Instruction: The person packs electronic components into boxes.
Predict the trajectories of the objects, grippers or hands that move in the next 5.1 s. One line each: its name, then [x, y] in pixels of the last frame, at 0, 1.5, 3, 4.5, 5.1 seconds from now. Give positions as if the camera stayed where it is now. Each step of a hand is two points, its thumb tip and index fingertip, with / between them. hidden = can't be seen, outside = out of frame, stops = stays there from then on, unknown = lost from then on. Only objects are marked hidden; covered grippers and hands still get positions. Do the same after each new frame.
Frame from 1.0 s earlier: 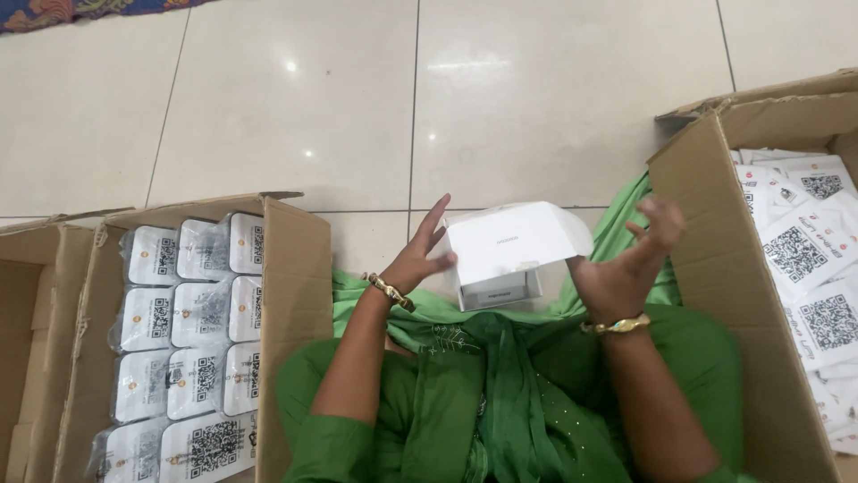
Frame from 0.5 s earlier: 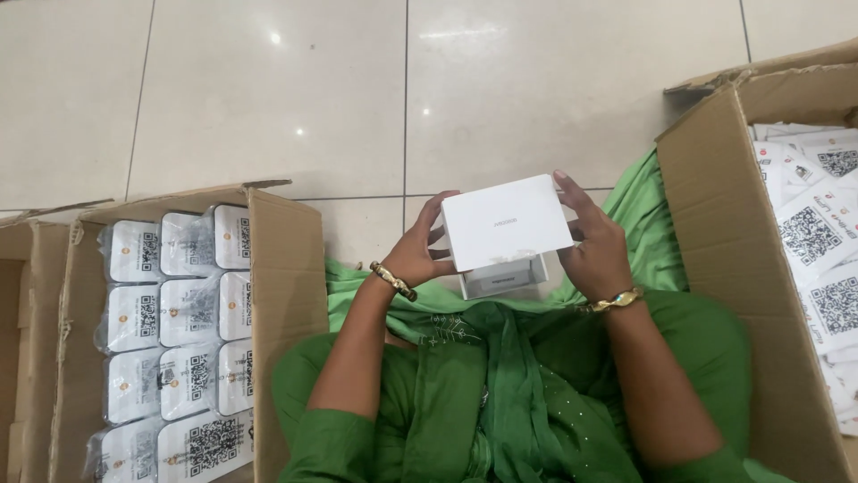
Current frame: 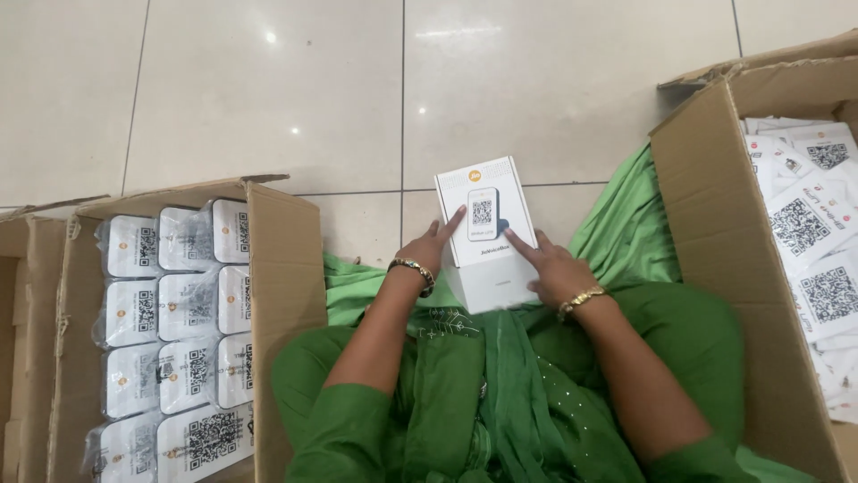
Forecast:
white product box: [487, 228] [496, 191] hidden hidden hidden
left hand: [421, 258]/[463, 210] [481, 255]/[458, 189] [514, 281]/[526, 252] [482, 243]/[449, 211] [486, 230]/[446, 235]
right hand: [534, 286]/[508, 231] [528, 211]/[543, 199] outside [540, 218]/[572, 161] [532, 234]/[560, 229]

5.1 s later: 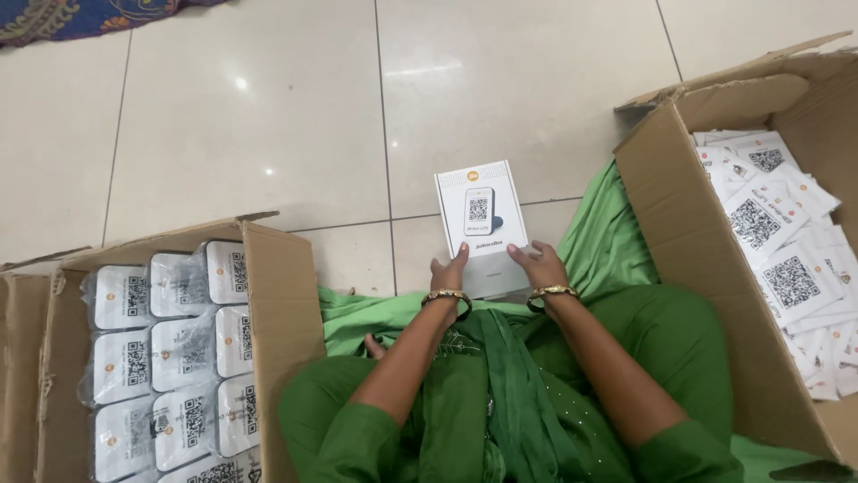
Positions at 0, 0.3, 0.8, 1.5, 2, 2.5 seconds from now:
white product box: [483, 225] [489, 221] [492, 216] [500, 222] [569, 202] [569, 202]
white QR code card: hidden hidden [496, 150] [503, 188] [828, 195] [850, 207]
left hand: [468, 244]/[429, 253] [483, 250]/[463, 284] [471, 236]/[444, 194] [480, 236]/[462, 203] [769, 243]/[776, 196] [508, 283]/[490, 236]
right hand: [511, 245]/[536, 238] [522, 257]/[542, 253] [522, 225]/[546, 197] [523, 207]/[510, 201] [777, 237]/[794, 217] [579, 225]/[588, 202]

